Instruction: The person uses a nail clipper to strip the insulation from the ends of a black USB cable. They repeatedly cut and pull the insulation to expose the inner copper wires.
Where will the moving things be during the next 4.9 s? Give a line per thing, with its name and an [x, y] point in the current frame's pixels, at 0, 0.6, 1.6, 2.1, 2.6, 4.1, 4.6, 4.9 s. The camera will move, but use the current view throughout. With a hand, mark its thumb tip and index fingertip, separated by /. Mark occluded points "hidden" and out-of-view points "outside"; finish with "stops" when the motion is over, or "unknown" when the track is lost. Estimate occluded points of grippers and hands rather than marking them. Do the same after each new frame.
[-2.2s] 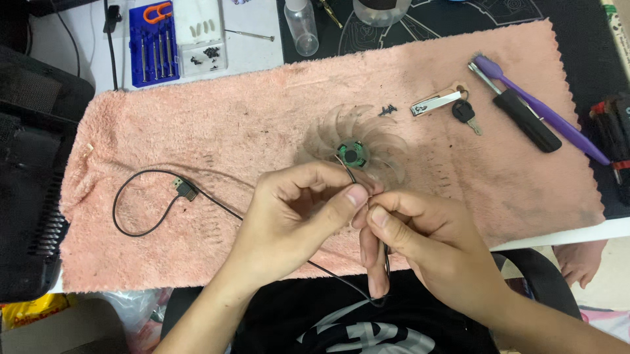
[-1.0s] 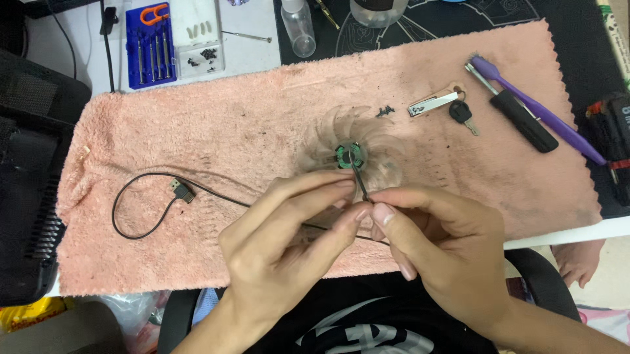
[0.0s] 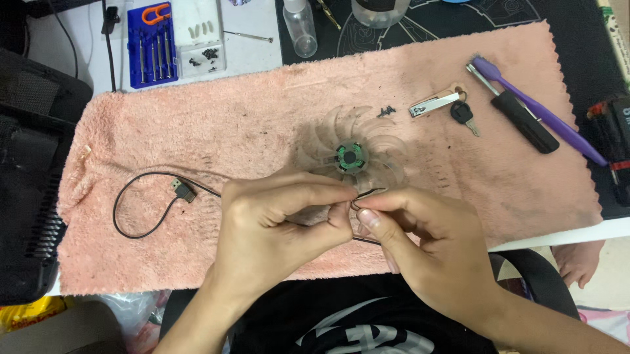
black USB cable: [215, 193] [219, 189] [237, 193] [226, 198] [235, 199] [236, 198] stops
left hand: [354, 206]/[354, 196] [335, 152]/[341, 158] [403, 161]/[417, 148] [383, 180]/[385, 176] [391, 190]/[383, 181] [375, 187]/[377, 184] [383, 188]/[371, 187] [394, 202]/[374, 196]
right hand: [365, 215]/[357, 213] [387, 202]/[373, 206] [421, 172]/[407, 175] [391, 196]/[391, 190] [399, 197]/[398, 194] [395, 186]/[393, 182] [399, 189]/[393, 186] [399, 191]/[394, 199]

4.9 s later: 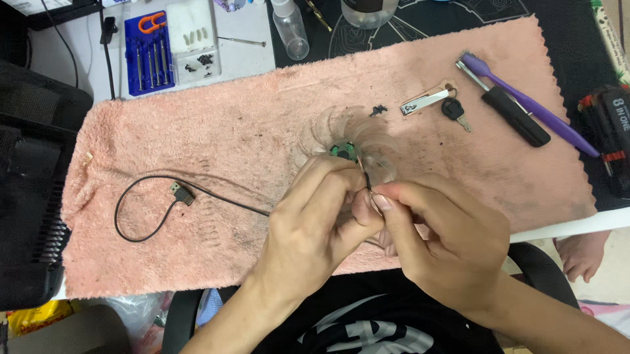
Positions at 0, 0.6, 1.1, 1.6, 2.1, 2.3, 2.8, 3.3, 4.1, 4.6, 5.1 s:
black USB cable: [230, 203] [226, 201] [230, 202] [230, 202] [227, 203] [227, 204] [265, 215] [220, 203] [224, 199] [232, 197] [230, 201]
left hand: [378, 200]/[360, 194] [375, 198]/[374, 180] [373, 197]/[362, 195] [371, 185]/[350, 192] [364, 199]/[364, 188] [358, 209]/[353, 198] [272, 161]/[269, 160] [379, 115]/[374, 113] [374, 170]/[377, 172] [376, 176]/[371, 175] [358, 199]/[359, 192]
right hand: [387, 189]/[381, 197] [390, 193]/[381, 187] [375, 203]/[367, 216] [373, 196]/[364, 206] [376, 201]/[373, 214] [374, 201]/[368, 213] [389, 190]/[386, 199] [416, 156]/[409, 163] [393, 185]/[380, 204] [393, 192]/[392, 190] [388, 194]/[387, 202]

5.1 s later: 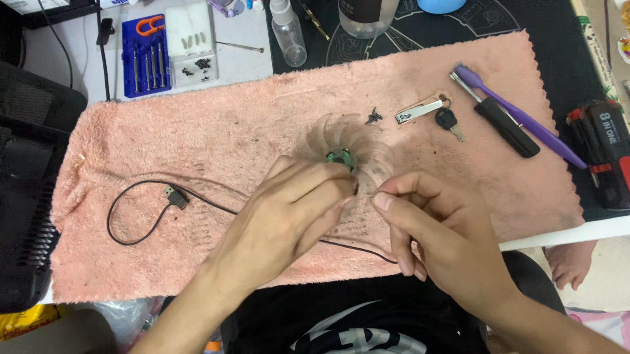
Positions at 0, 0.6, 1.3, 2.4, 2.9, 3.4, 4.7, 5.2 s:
black USB cable: [220, 206] [201, 199] [231, 206] [239, 196] [228, 198] [232, 196] [187, 211] [192, 210]
left hand: [348, 206]/[349, 199] [329, 211]/[326, 196] [348, 201]/[334, 210] [396, 164]/[403, 161] [392, 178]/[402, 180] [391, 137]/[402, 133] [304, 236]/[280, 257] [294, 238]/[291, 247]
right hand: [377, 201]/[377, 210] [391, 188]/[386, 196] [372, 203]/[404, 234] [405, 177]/[391, 211] [404, 148]/[398, 138] [424, 137]/[426, 130] [318, 224]/[314, 229] [318, 217]/[313, 216]

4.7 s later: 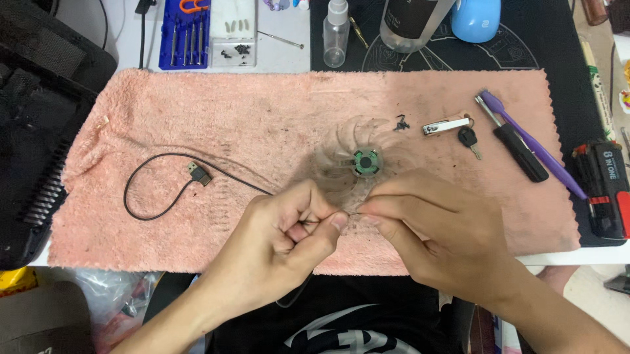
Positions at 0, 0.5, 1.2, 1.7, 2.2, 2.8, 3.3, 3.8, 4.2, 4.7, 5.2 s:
black USB cable: [240, 181] [241, 182] [243, 181] [248, 180] [256, 178] [257, 176] [258, 175] [256, 176] [254, 176] [255, 177] [249, 178]
left hand: [344, 223]/[320, 239] [332, 224]/[329, 232] [345, 232]/[347, 221] [348, 238]/[352, 219] [345, 222]/[347, 214] [356, 192]/[359, 180] [373, 202]/[368, 220] [360, 201]/[344, 231] [365, 206]/[347, 233] [368, 211]/[353, 240] [360, 198]/[366, 205]
right hand: [369, 209]/[364, 214] [363, 205]/[358, 204] [360, 214]/[353, 203] [370, 200]/[364, 206] [445, 121]/[428, 121] [392, 182]/[389, 179] [388, 201]/[383, 195] [384, 195]/[380, 193] [386, 188]/[387, 194] [412, 163]/[402, 163] [436, 129]/[429, 126]

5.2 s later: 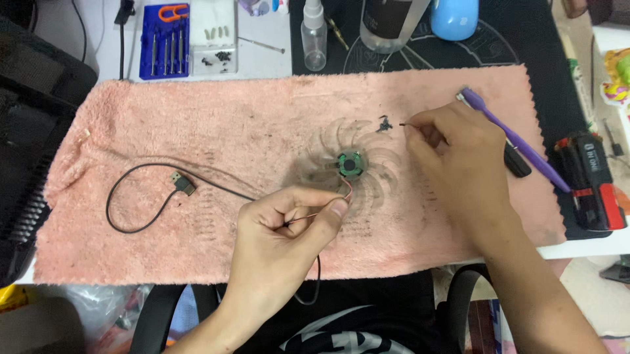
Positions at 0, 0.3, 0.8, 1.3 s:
black USB cable: [226, 190] [220, 193] [198, 190] [198, 184]
left hand: [339, 205]/[345, 211] [331, 209]/[339, 212] [293, 180]/[304, 181] [281, 170]/[298, 168]
right hand: [415, 131]/[408, 128] [403, 119]/[392, 106] [396, 133]/[372, 134] [407, 117]/[402, 117]

